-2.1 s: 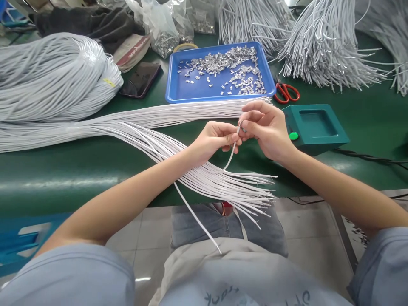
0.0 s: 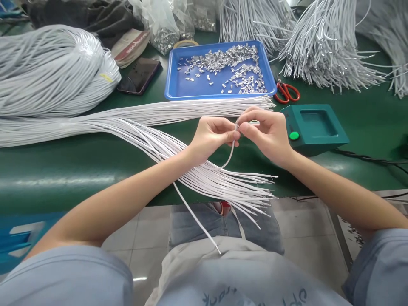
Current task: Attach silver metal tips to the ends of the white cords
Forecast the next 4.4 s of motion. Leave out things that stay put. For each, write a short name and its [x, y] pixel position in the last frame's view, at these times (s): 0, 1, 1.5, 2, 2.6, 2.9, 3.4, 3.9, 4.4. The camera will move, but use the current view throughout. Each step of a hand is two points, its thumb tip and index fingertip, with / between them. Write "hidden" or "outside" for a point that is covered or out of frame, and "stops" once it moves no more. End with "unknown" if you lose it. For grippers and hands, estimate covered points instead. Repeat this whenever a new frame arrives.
white cord: [231, 152] [224, 149] [222, 150] [221, 162] [232, 148] [234, 150] [235, 152] [235, 152] [228, 148]
silver metal tip: [237, 126] [236, 122] [235, 122] [241, 128] [236, 122] [237, 126] [239, 128] [240, 128] [230, 119]
left hand: [252, 135]/[240, 136] [237, 126]/[233, 131] [237, 129]/[236, 131] [237, 131]/[238, 135] [237, 133]/[238, 121] [238, 135]/[238, 124] [241, 137]/[240, 126] [243, 136]/[242, 125] [233, 131]/[235, 118]
right hand: [235, 123]/[238, 132] [239, 126]/[239, 130] [241, 120]/[232, 124] [239, 131]/[243, 137] [260, 132]/[266, 130] [261, 130]/[267, 130] [257, 130]/[262, 134] [259, 115]/[263, 128] [268, 105]/[270, 120]

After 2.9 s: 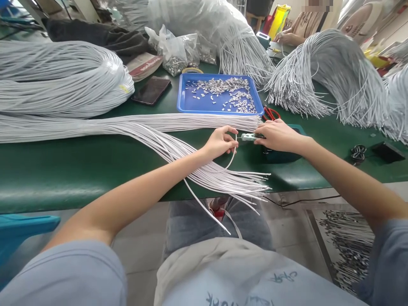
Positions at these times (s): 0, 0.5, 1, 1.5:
right hand: [254, 140]/[259, 141] [251, 141]/[255, 144] [253, 129]/[256, 139] [259, 123]/[261, 133]

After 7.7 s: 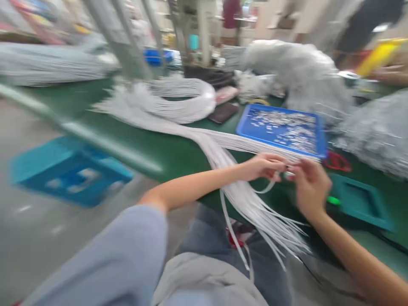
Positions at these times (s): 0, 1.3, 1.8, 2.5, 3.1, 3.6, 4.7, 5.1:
white cord: [270, 186] [279, 184] [279, 185] [276, 182] [276, 180] [275, 179] [277, 183] [278, 183]
left hand: [295, 167]/[293, 165] [294, 174]/[288, 172] [294, 177]/[287, 174] [294, 170]/[288, 169] [296, 172]/[287, 174] [296, 171]/[289, 172] [297, 176]/[289, 177] [297, 177]/[290, 178]
right hand: [290, 165]/[294, 159] [293, 164]/[292, 163] [291, 164]/[296, 159] [295, 163]/[299, 157] [296, 166]/[290, 161] [296, 166]/[296, 155] [292, 166]/[300, 152] [293, 167]/[300, 154]

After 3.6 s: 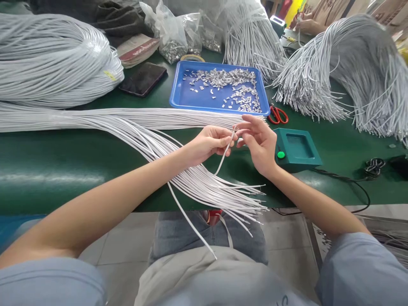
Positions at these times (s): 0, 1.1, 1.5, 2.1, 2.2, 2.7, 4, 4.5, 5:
left hand: [241, 140]/[237, 143] [243, 146]/[238, 148] [244, 147]/[239, 149] [243, 141]/[236, 144] [243, 141]/[235, 146] [244, 143]/[237, 147] [240, 138]/[236, 139] [241, 141]/[236, 144] [231, 136]/[234, 140]
right hand: [242, 134]/[239, 120] [237, 135]/[243, 116] [239, 135]/[242, 118] [245, 128]/[242, 114] [241, 130]/[240, 113] [236, 131]/[240, 116] [242, 131]/[240, 116] [244, 127]/[237, 133] [234, 133]/[236, 141]

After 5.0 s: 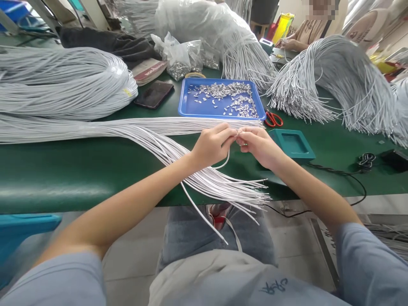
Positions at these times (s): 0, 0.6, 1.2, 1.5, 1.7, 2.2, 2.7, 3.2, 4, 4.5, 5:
white cord: [228, 157] [233, 160] [235, 161] [235, 163] [236, 163] [231, 163] [231, 165] hidden hidden hidden hidden
white cord: hidden hidden hidden hidden hidden hidden hidden hidden [222, 137] [237, 138] [230, 160]
silver metal tip: [237, 133] [237, 139] [239, 141] [240, 142] [241, 142] [238, 143] [241, 144] hidden hidden hidden hidden
left hand: [234, 137]/[236, 139] [238, 147]/[240, 138] [243, 151]/[242, 142] [243, 150]/[242, 141] [243, 150]/[242, 141] [240, 149]/[239, 144] [242, 155]/[243, 153] [244, 174]/[239, 180] [208, 136]/[212, 140] [237, 136]/[226, 146] [253, 146]/[245, 154]
right hand: [236, 133]/[238, 140] [254, 144]/[252, 142] [253, 146]/[257, 149] [253, 145]/[257, 149] [252, 146]/[257, 148] [264, 131]/[254, 130] [264, 122]/[250, 122] [229, 153]/[221, 157] [226, 157]/[215, 162] [223, 156]/[215, 162] [232, 145]/[226, 147]

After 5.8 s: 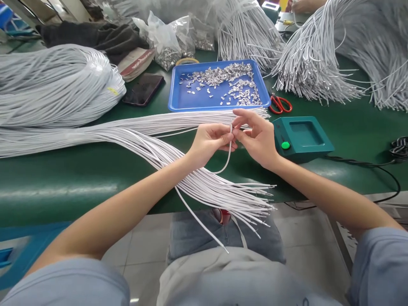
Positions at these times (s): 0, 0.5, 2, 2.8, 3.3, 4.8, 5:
silver metal tip: [233, 128] [232, 129] [241, 129] [243, 128] [238, 124] [234, 131] [234, 128]
right hand: [233, 132]/[229, 116] [233, 132]/[231, 124] [242, 126]/[239, 116] [240, 124]/[240, 115] [235, 130]/[237, 118] [238, 129]/[235, 130] [234, 129]/[237, 121]

